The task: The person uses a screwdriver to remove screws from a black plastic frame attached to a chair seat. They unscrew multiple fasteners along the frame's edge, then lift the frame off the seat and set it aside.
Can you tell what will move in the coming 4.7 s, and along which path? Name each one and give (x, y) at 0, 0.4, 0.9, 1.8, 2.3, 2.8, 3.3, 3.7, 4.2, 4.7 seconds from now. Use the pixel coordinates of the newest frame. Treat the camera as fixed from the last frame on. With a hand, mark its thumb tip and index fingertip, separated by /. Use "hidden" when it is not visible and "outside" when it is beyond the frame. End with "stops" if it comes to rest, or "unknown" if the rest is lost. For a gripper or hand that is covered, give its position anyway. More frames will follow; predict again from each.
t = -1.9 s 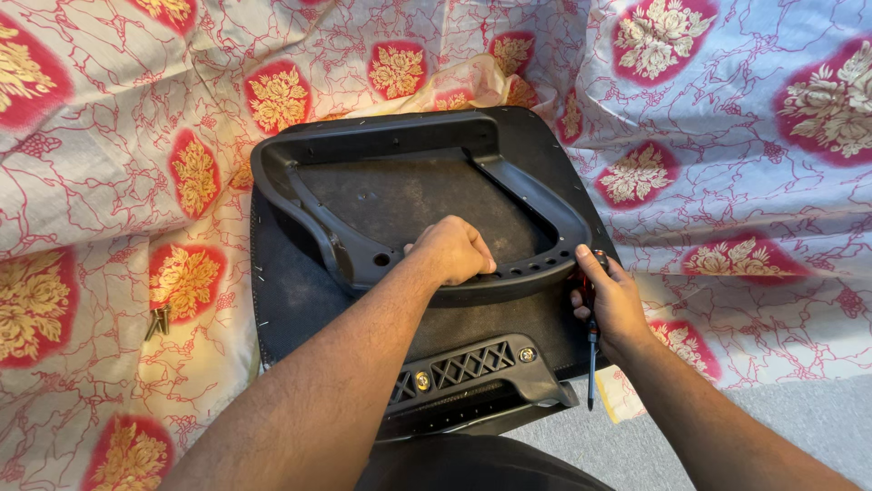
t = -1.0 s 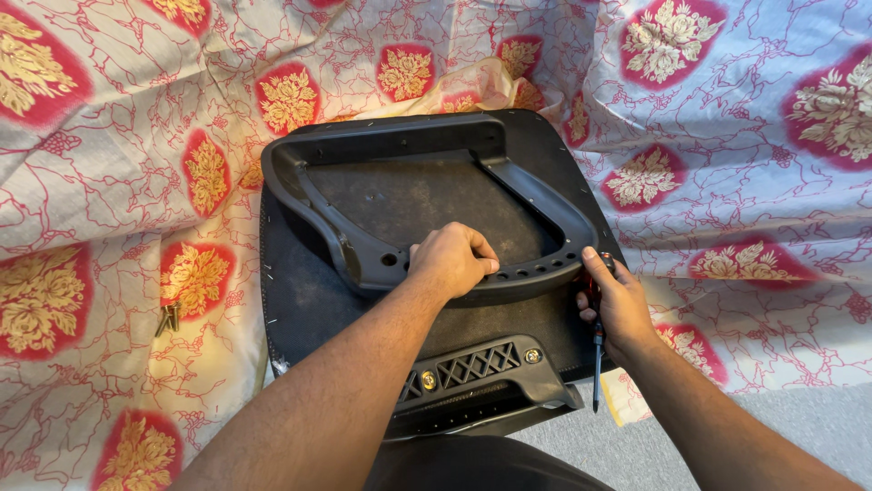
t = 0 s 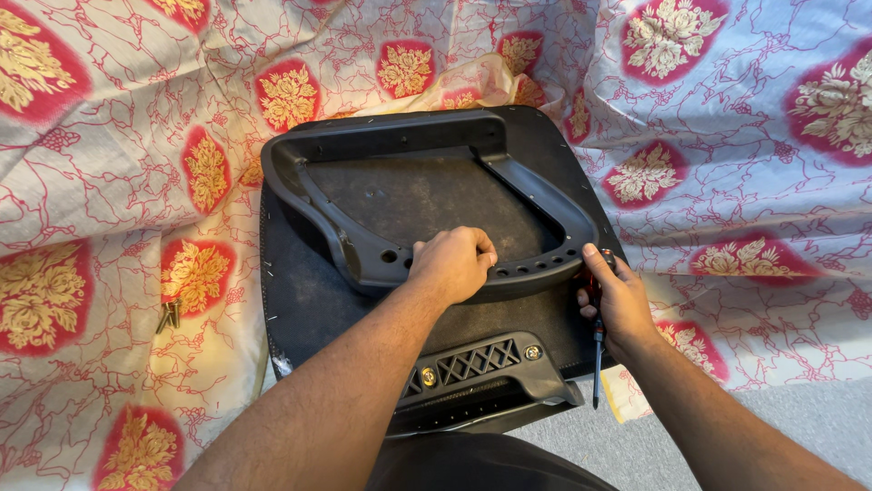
red and black screwdriver: (598, 316) (599, 317) (601, 319) (539, 192) (524, 195) (530, 194) (512, 196) stops
left hand: (492, 259)/(491, 263) (495, 264)/(492, 267) (497, 260)/(492, 265) (509, 305)/(487, 265) stops
right hand: (590, 246)/(583, 264) (589, 249)/(583, 265) (598, 251)/(587, 268) (548, 159)/(572, 110) (530, 164)/(549, 118) (541, 160)/(562, 118) (522, 177)/(532, 119) (511, 183)/(528, 123) (527, 172)/(528, 124) (513, 180)/(527, 120)

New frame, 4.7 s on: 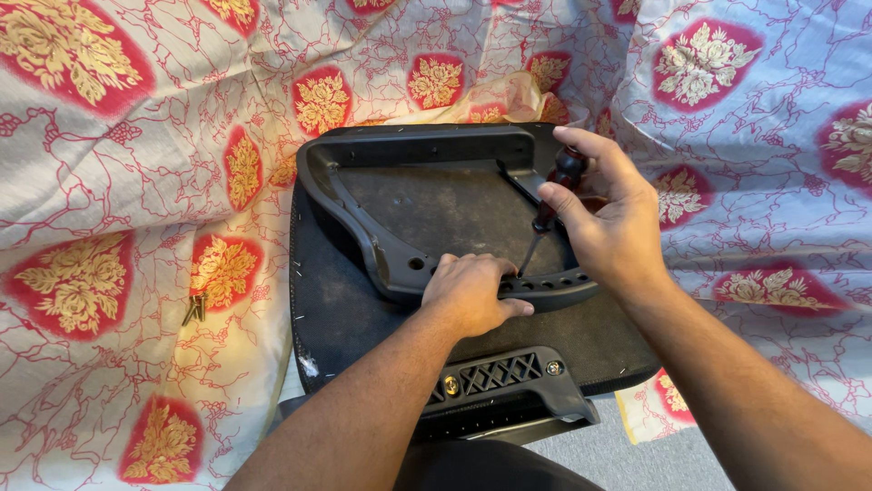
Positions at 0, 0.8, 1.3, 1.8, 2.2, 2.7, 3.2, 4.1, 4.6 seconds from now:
red and black screwdriver: (548, 210) (546, 216) (551, 211) (532, 211) (541, 211) (547, 212) (521, 211) stops
left hand: (533, 316)/(511, 273) (540, 318)/(506, 287) stops
right hand: (545, 191)/(563, 134) (545, 179)/(564, 132) (553, 182)/(567, 130) (525, 191)/(529, 135) (542, 191)/(547, 138) (541, 176)/(558, 129) (509, 184)/(514, 138) (521, 188)/(512, 133) (529, 192)/(519, 144)

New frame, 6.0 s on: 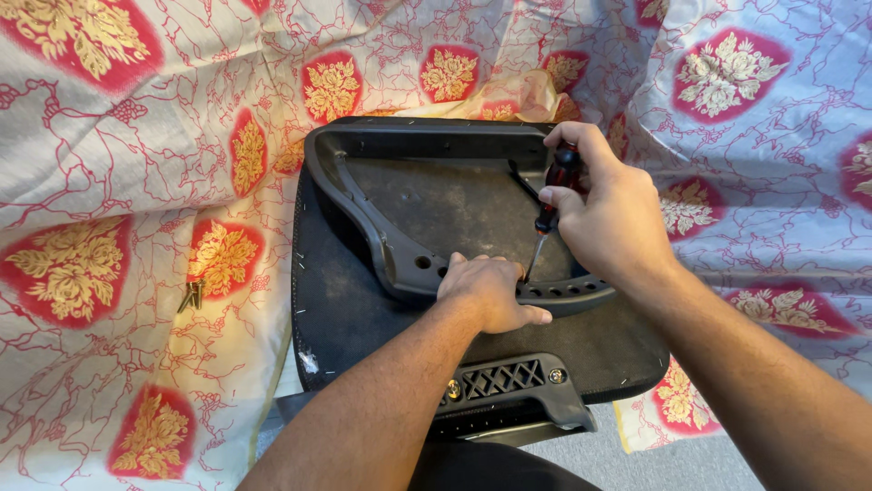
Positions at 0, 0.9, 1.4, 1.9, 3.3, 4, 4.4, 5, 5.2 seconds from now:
black plastic armrest frame: (450, 142) (459, 148) (442, 165) (429, 182) (425, 184) (408, 193) stops
red and black screwdriver: (549, 213) (659, 387) (632, 325) (622, 330) (604, 333) (603, 314) (606, 320) stops
left hand: (550, 324)/(512, 293) (546, 314)/(519, 287) (531, 292)/(518, 282) (530, 293)/(519, 292) (510, 295)/(493, 300) (488, 310)/(491, 300) (491, 315)/(494, 303) stops
right hand: (545, 192)/(556, 139) (623, 297)/(633, 290) (621, 256)/(624, 253) (618, 261)/(627, 253) (599, 262)/(611, 255) (597, 243)/(600, 239) (596, 248)/(596, 250) stops

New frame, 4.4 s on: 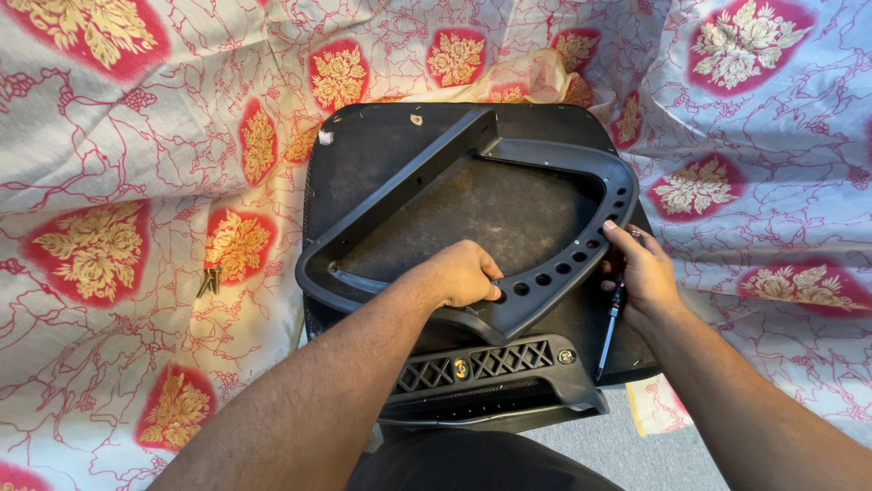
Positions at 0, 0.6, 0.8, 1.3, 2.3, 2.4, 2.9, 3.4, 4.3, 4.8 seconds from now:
left hand: (499, 296)/(502, 283) (495, 299)/(500, 283) (496, 300)/(499, 289) (495, 294)/(493, 273) (208, 268)/(198, 251) (205, 262)/(200, 246) (207, 261)/(207, 254) (205, 254)/(204, 248) (495, 262)/(498, 257) (489, 273)/(495, 274)

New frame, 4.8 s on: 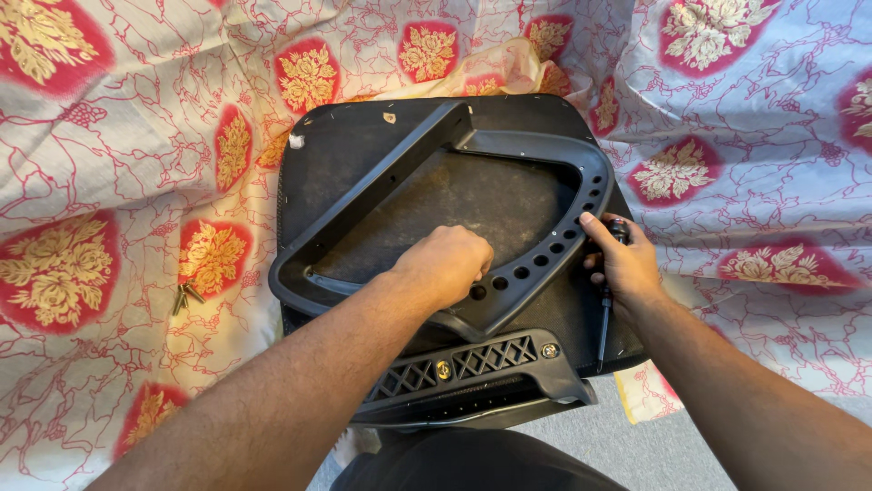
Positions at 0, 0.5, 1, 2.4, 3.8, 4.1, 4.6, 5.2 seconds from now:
red and black screwdriver: (606, 292) (607, 293) (605, 292) (549, 215) (494, 245) (491, 245) (495, 250) (490, 237)
right hand: (585, 219)/(595, 219) (586, 219)/(595, 220) (585, 218)/(595, 217) (535, 230)/(545, 214) (487, 273)/(488, 265) (487, 276)/(487, 265) (492, 275)/(489, 269) (490, 268)/(490, 263)

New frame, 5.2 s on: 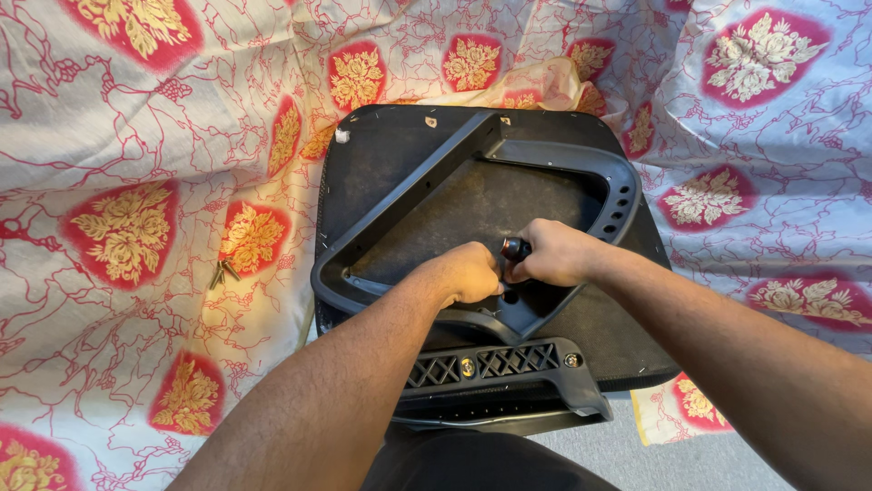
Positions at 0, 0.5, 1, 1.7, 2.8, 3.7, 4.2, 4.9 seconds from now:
red and black screwdriver: (516, 250) (517, 246) (512, 243) (513, 246) (514, 250) (611, 201) (551, 220) (544, 226)
right hand: (514, 280)/(513, 275) (510, 279)/(514, 278) (509, 281)/(515, 276) (512, 282)/(512, 275) (514, 285)/(515, 276) (615, 152)/(589, 139) (565, 189)/(564, 161) (551, 195)/(554, 168)

